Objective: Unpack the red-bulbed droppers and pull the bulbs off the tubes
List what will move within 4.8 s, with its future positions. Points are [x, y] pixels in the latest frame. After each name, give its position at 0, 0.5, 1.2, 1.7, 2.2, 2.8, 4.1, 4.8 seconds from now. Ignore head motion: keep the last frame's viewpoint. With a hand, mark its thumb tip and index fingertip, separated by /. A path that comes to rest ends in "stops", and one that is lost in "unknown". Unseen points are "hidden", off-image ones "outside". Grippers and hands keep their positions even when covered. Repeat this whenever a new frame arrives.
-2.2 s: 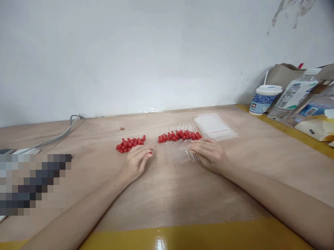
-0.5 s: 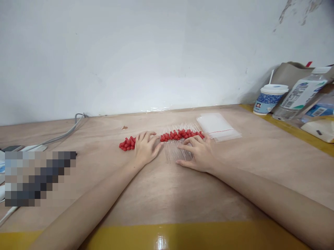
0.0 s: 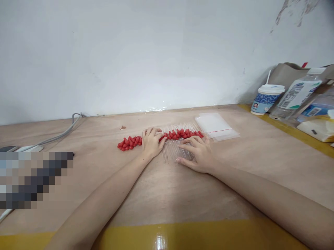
red rubber bulb: [161, 139] [158, 142] [165, 159] [168, 162] [168, 166] [150, 154] [117, 144] hidden
clear dropper tube: hidden [168, 135] [176, 159] [175, 161] [175, 166] [189, 141] hidden hidden
left hand: [166, 137]/[165, 136] [155, 147]/[156, 143] [165, 165]/[169, 152] [170, 164]/[174, 161] [169, 168]/[173, 167] [149, 154]/[152, 152] unknown
right hand: [177, 160]/[178, 148] [187, 149]/[185, 135] [181, 158]/[176, 156] [179, 164]/[174, 159] [181, 169]/[177, 165] [195, 146]/[190, 141] [186, 170]/[182, 144] [180, 163]/[181, 141]

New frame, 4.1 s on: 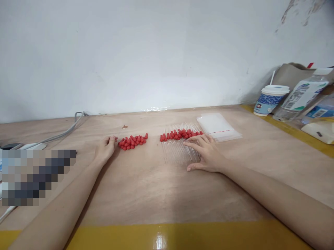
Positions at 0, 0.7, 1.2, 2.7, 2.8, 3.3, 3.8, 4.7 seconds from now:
red rubber bulb: [161, 139] [162, 137] [159, 133] [172, 165] [171, 165] [116, 127] hidden hidden
clear dropper tube: hidden hidden [165, 124] [178, 164] [178, 164] [188, 137] [185, 144] hidden
right hand: [188, 170]/[184, 144] [181, 163]/[182, 141] [186, 151]/[190, 133] [183, 166]/[179, 165] [183, 166]/[179, 165] [194, 141]/[189, 136] [187, 145]/[185, 145] [183, 154]/[184, 147]

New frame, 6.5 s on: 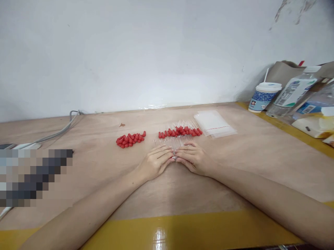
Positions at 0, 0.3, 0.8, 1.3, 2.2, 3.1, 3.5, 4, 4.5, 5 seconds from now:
red rubber bulb: [171, 158] [171, 160] [167, 161] [112, 128] hidden hidden hidden hidden hidden hidden
clear dropper tube: [175, 158] [177, 160] [174, 162] [184, 138] hidden hidden hidden hidden hidden hidden
red rubber bulb: [160, 135] [160, 135] [160, 135] [160, 135] [160, 135] [159, 134] [156, 129] [168, 155] [170, 157] [171, 158]
clear dropper tube: hidden hidden hidden hidden hidden hidden [160, 123] [179, 155] [175, 157] [175, 158]
left hand: [173, 161]/[176, 156] [171, 162]/[175, 159] [169, 164]/[170, 162] [113, 129]/[114, 127] [157, 154]/[158, 141] [161, 134]/[157, 136] [157, 131]/[154, 135] [163, 159]/[165, 156] [172, 158]/[175, 152] [171, 160]/[175, 157]
right hand: [178, 160]/[175, 158] [180, 161]/[177, 161] [181, 163]/[175, 161] [191, 142]/[185, 137] [180, 152]/[184, 145] [179, 161]/[180, 143] [181, 152]/[182, 140] [181, 157]/[177, 148] [177, 158]/[174, 154] [178, 160]/[175, 159]

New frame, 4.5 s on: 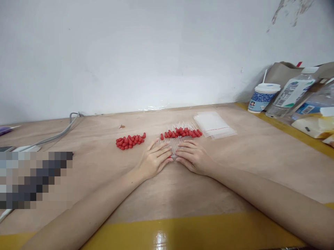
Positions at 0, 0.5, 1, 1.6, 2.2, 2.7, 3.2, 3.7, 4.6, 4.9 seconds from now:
red rubber bulb: [170, 158] [171, 160] [169, 163] [124, 127] [121, 135] hidden hidden hidden hidden hidden
clear dropper tube: [175, 159] [175, 160] [175, 162] [188, 138] [185, 147] hidden hidden hidden hidden hidden
red rubber bulb: [162, 137] [162, 137] [162, 137] [162, 137] [162, 137] [162, 137] [162, 137] [156, 128] [170, 158] [172, 159]
clear dropper tube: hidden hidden hidden hidden hidden hidden hidden [160, 121] [175, 158] [175, 160]
left hand: [172, 159]/[175, 154] [171, 162]/[175, 159] [170, 165]/[174, 162] [125, 132]/[127, 128] [124, 138]/[120, 135] [117, 130]/[115, 130] [159, 138]/[155, 138] [156, 131]/[154, 133] [173, 161]/[176, 154] [173, 161]/[176, 157]
right hand: [178, 160]/[174, 156] [178, 162]/[175, 161] [181, 165]/[176, 162] [195, 141]/[189, 137] [185, 149]/[186, 146] [183, 154]/[185, 147] [185, 152]/[186, 148] [190, 145]/[188, 140] [179, 159]/[176, 156] [178, 160]/[173, 157]

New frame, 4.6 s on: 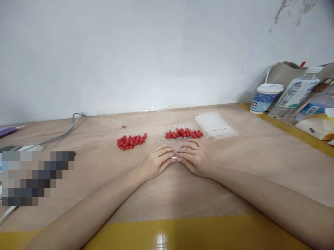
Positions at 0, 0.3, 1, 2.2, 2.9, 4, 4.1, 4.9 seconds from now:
red rubber bulb: [171, 158] [172, 159] [171, 162] [120, 128] hidden hidden hidden hidden
clear dropper tube: [176, 158] [176, 160] [177, 161] [181, 141] hidden hidden hidden hidden
red rubber bulb: [167, 135] [167, 135] [167, 135] [167, 135] [167, 135] [169, 136] [169, 136] [167, 154]
left hand: [174, 161]/[177, 154] [173, 161]/[177, 157] [170, 163]/[174, 162] [129, 127]/[125, 125] [135, 137]/[135, 134] [171, 130]/[167, 135] [169, 129]/[166, 134] [165, 158]/[165, 153]
right hand: [180, 159]/[177, 156] [178, 160]/[174, 157] [181, 163]/[176, 161] [186, 142]/[185, 146] [175, 157]/[177, 152] [183, 146]/[185, 139] [183, 145]/[185, 139] [182, 156]/[177, 152]

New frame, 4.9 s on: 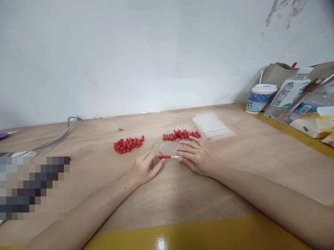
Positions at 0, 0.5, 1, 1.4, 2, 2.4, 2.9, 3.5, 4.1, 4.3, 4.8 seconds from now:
red rubber bulb: [164, 158] [169, 160] [171, 162] [169, 165] [156, 161] [124, 146] [127, 150] [127, 152] hidden hidden hidden
clear dropper tube: [176, 157] [175, 160] [176, 162] [174, 165] [175, 160] [179, 141] [178, 153] hidden hidden hidden hidden
left hand: [163, 161]/[163, 156] [170, 163]/[173, 159] [170, 165]/[174, 161] [169, 166]/[172, 167] [155, 161]/[158, 161] [125, 150]/[132, 149] [129, 152]/[129, 152] [129, 154]/[126, 155] [136, 150]/[130, 156] [139, 146]/[134, 149] [167, 138]/[161, 140]
right hand: [180, 158]/[175, 154] [176, 163]/[173, 158] [178, 165]/[175, 164] [178, 167]/[175, 165] [185, 161]/[178, 159] [184, 145]/[179, 141] [175, 154]/[176, 152] [174, 161]/[175, 152] [174, 161]/[175, 152] [174, 161]/[175, 152] [180, 157]/[180, 150]

